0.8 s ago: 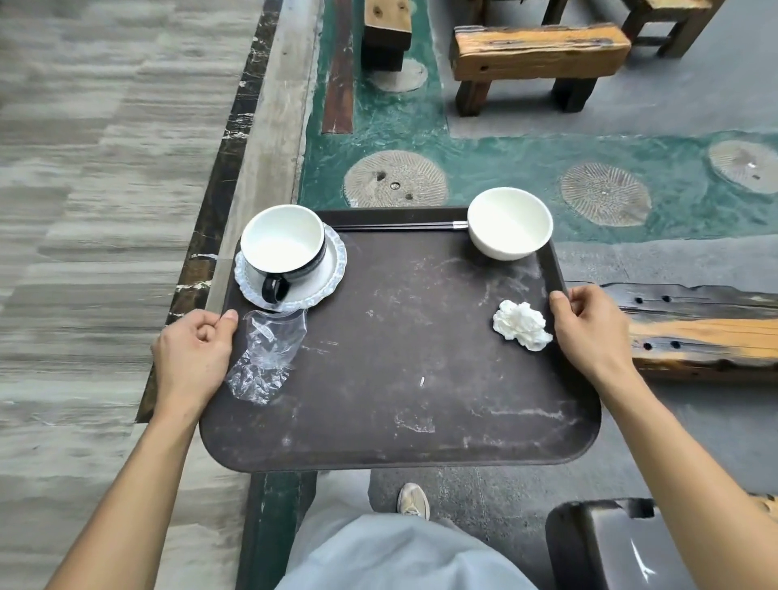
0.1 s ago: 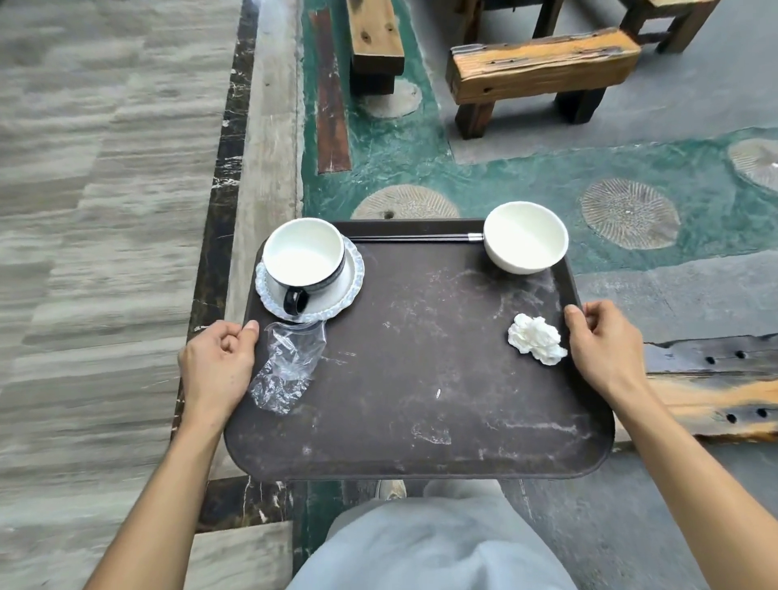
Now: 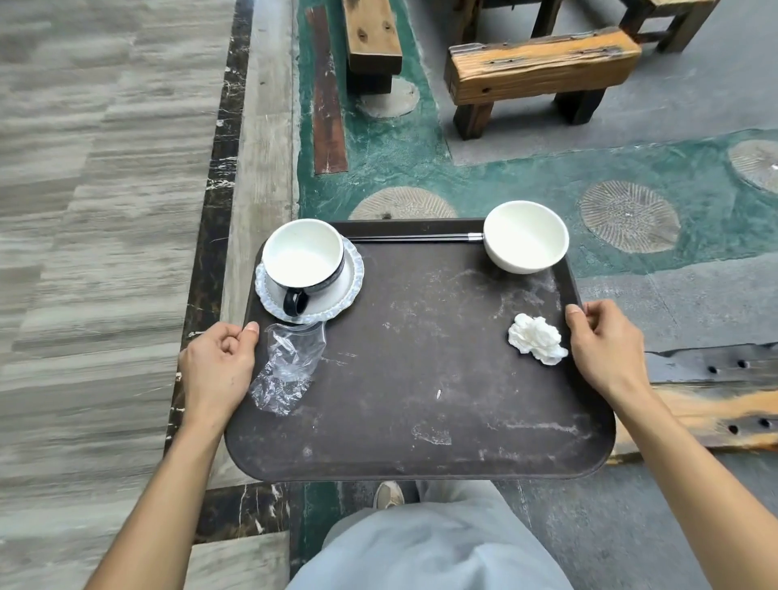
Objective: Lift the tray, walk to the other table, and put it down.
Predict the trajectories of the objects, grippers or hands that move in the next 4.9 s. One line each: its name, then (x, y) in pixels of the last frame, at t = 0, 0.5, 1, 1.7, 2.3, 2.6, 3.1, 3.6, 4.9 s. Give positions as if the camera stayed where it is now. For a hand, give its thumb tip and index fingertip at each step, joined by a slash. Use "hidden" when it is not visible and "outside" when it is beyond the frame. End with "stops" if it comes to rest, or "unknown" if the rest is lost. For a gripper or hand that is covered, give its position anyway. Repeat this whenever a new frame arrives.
dark brown tray: (419, 350) (441, 214) (431, 136) (423, 38) outside outside outside outside outside
black and white cup: (303, 260) (342, 144) (353, 72) outside outside outside outside outside outside
blue-rimmed saucer: (310, 280) (348, 161) (357, 86) outside outside outside outside outside outside
white bowl: (525, 237) (523, 109) (502, 51) outside outside outside outside outside outside
pair of black chopsticks: (418, 237) (435, 122) (429, 61) outside outside outside outside outside outside
crumpled white tissue: (536, 338) (535, 192) (509, 117) (488, 20) outside outside outside outside outside
clear plastic wrapper: (288, 367) (337, 228) (345, 138) (352, 34) outside outside outside outside outside
left hand: (250, 324)/(247, 348) (302, 201)/(298, 223) (315, 118)/(310, 138) (331, 17)/(327, 34) outside outside outside outside outside
right hand: (573, 306)/(576, 319) (564, 172)/(565, 184) (535, 108)/(536, 121) (516, 22)/(518, 33) outside outside outside outside outside

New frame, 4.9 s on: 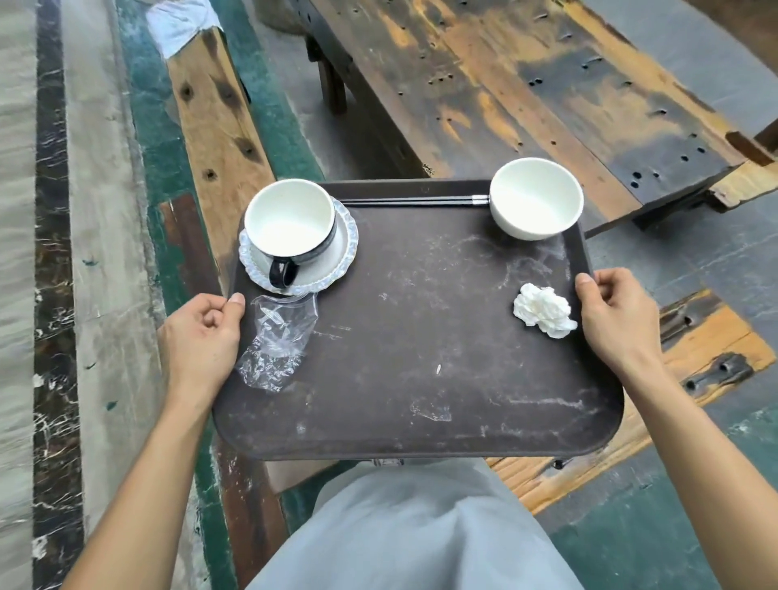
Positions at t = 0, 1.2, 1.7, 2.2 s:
dark brown tray: (416, 320) (473, 101) (474, 70) (480, 126)
black and white cup: (291, 225) (406, 28) outside (475, 75)
blue-rimmed saucer: (298, 247) (409, 42) (450, 8) (474, 80)
white bowl: (536, 198) (567, 21) (580, 31) (561, 120)
pair of black chopsticks: (416, 201) (488, 24) (522, 15) (526, 97)
crumpled white tissue: (543, 310) (557, 93) (536, 84) (514, 148)
clear plastic wrapper: (278, 341) (387, 92) (410, 38) (435, 95)
left hand: (236, 294)/(236, 318) (363, 74)/(360, 89) (406, 21)/(396, 33) (439, 80)/(430, 86)
right hand: (585, 275)/(586, 287) (591, 89)/(589, 100) (574, 98)/(570, 108) (543, 170)/(540, 178)

